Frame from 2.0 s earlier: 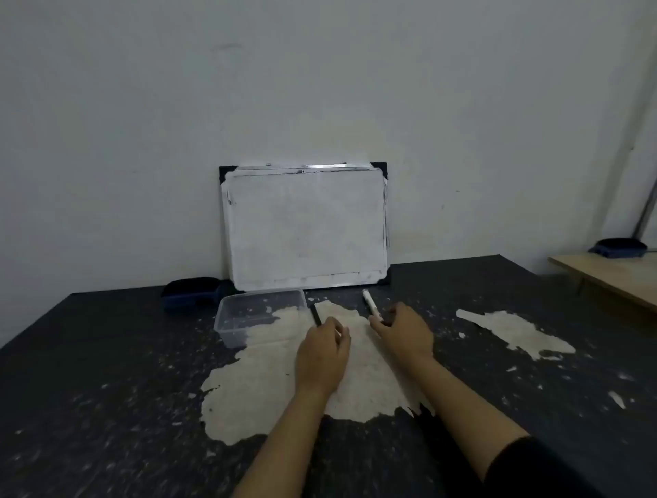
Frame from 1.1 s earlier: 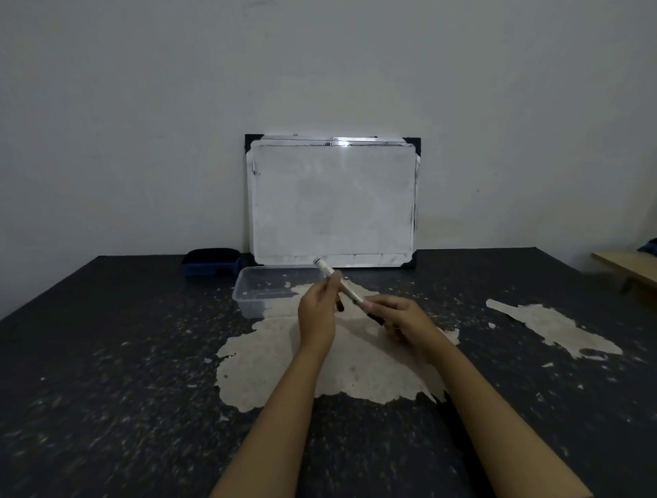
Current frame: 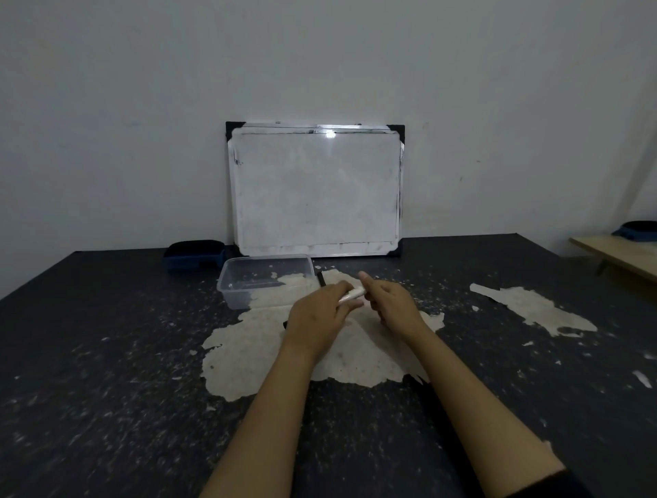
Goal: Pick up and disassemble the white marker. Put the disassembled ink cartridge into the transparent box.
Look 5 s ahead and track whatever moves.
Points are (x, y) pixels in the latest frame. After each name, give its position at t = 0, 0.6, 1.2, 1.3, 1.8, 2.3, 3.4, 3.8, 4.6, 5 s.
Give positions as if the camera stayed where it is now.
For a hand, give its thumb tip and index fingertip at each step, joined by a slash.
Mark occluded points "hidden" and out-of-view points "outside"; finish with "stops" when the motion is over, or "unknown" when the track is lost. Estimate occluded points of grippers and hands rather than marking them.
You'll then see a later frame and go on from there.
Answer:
white marker with black cap: (339, 301) (348, 300) (334, 303) (339, 299) (317, 303) (323, 307) (372, 271) (372, 267) (387, 276) (389, 270)
black ink cartridge: hidden hidden hidden hidden hidden hidden hidden (339, 305) (348, 297) (343, 280)
small marker end plug: hidden hidden hidden hidden (372, 284) (378, 296) stops
left hand: (362, 294)/(358, 293) (350, 289)/(344, 312) (357, 297)/(348, 299) (353, 297)/(351, 298) (320, 268)/(339, 282) (320, 270)/(342, 278) (352, 285)/(357, 286) (338, 293)/(359, 303) (349, 299)/(357, 303) (340, 295)/(350, 298)
right hand: (361, 273)/(363, 303) (362, 276)/(360, 306) (359, 277)/(365, 309) (361, 278)/(363, 308) (379, 277)/(378, 299) (372, 300)/(383, 303) (372, 268)/(366, 264) (373, 258)/(374, 254) (399, 261)/(392, 268) (401, 265)/(392, 270)

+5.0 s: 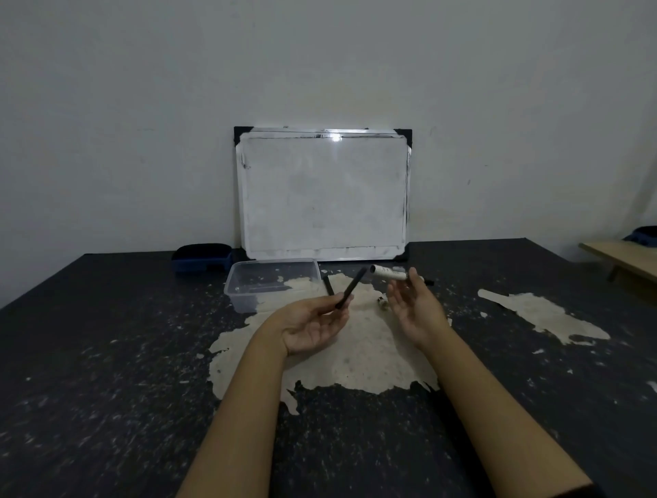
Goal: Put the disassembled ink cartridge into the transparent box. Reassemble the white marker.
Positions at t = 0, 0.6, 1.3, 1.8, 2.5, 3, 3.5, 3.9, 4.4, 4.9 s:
white marker with black cap: (396, 275) (371, 267) (354, 278) (354, 279) (333, 293) (314, 299) (305, 304) (312, 290) (324, 295) (329, 298)
black ink cartridge: (352, 286) (303, 247) (280, 263) (298, 277) stops
black ink cartridge: (327, 285) (327, 285) (327, 285) (327, 285) (328, 287) (328, 289) (338, 276) (353, 280) (357, 271) (355, 277)
left hand: (347, 300)/(357, 303) (300, 264)/(301, 262) (286, 272)/(260, 282) (280, 277)/(259, 284) (321, 267)/(322, 276) (303, 273)/(307, 282) (306, 277)/(309, 284) (313, 284)/(316, 290) (324, 290)/(328, 294) (331, 294)/(336, 299)
right hand: (408, 270)/(399, 275) (371, 275)/(362, 275) (353, 282)/(344, 285) (353, 283)/(344, 286) (334, 298)/(332, 305) (328, 300)/(342, 298) (350, 286)/(355, 285) (367, 267)/(366, 268) (371, 263)/(368, 269) (361, 266)/(357, 272)

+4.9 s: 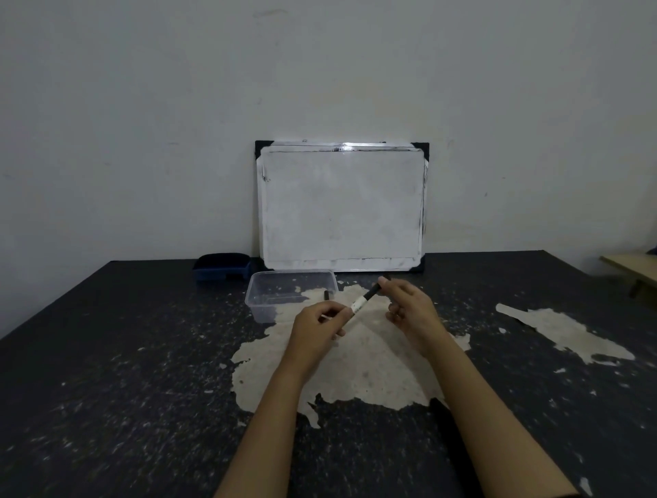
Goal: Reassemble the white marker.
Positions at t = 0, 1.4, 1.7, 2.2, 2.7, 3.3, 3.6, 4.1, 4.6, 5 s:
white marker with black cap: (348, 312) (343, 313) (340, 309) (345, 308) (346, 306) (344, 309) (348, 305) (361, 310) (384, 309) (387, 295)
small marker end plug: hidden (392, 298) (377, 273) (367, 287) (366, 297) hidden hidden hidden hidden hidden
left hand: (351, 308)/(355, 313) (343, 292)/(356, 292) (342, 293)/(353, 295) (342, 300)/(349, 305) (351, 305)/(356, 307) (342, 305)/(343, 312) (343, 299)/(351, 312) (358, 297)/(372, 314) (372, 314)/(392, 325) (381, 299)/(394, 310)
right hand: (379, 281)/(375, 285) (392, 302)/(399, 299) (386, 278)/(382, 272) (376, 288)/(373, 277) (371, 298)/(364, 290) (361, 299)/(355, 300) (364, 294)/(358, 287) (369, 278)/(364, 297) (405, 266)/(380, 279) (385, 279)/(376, 280)

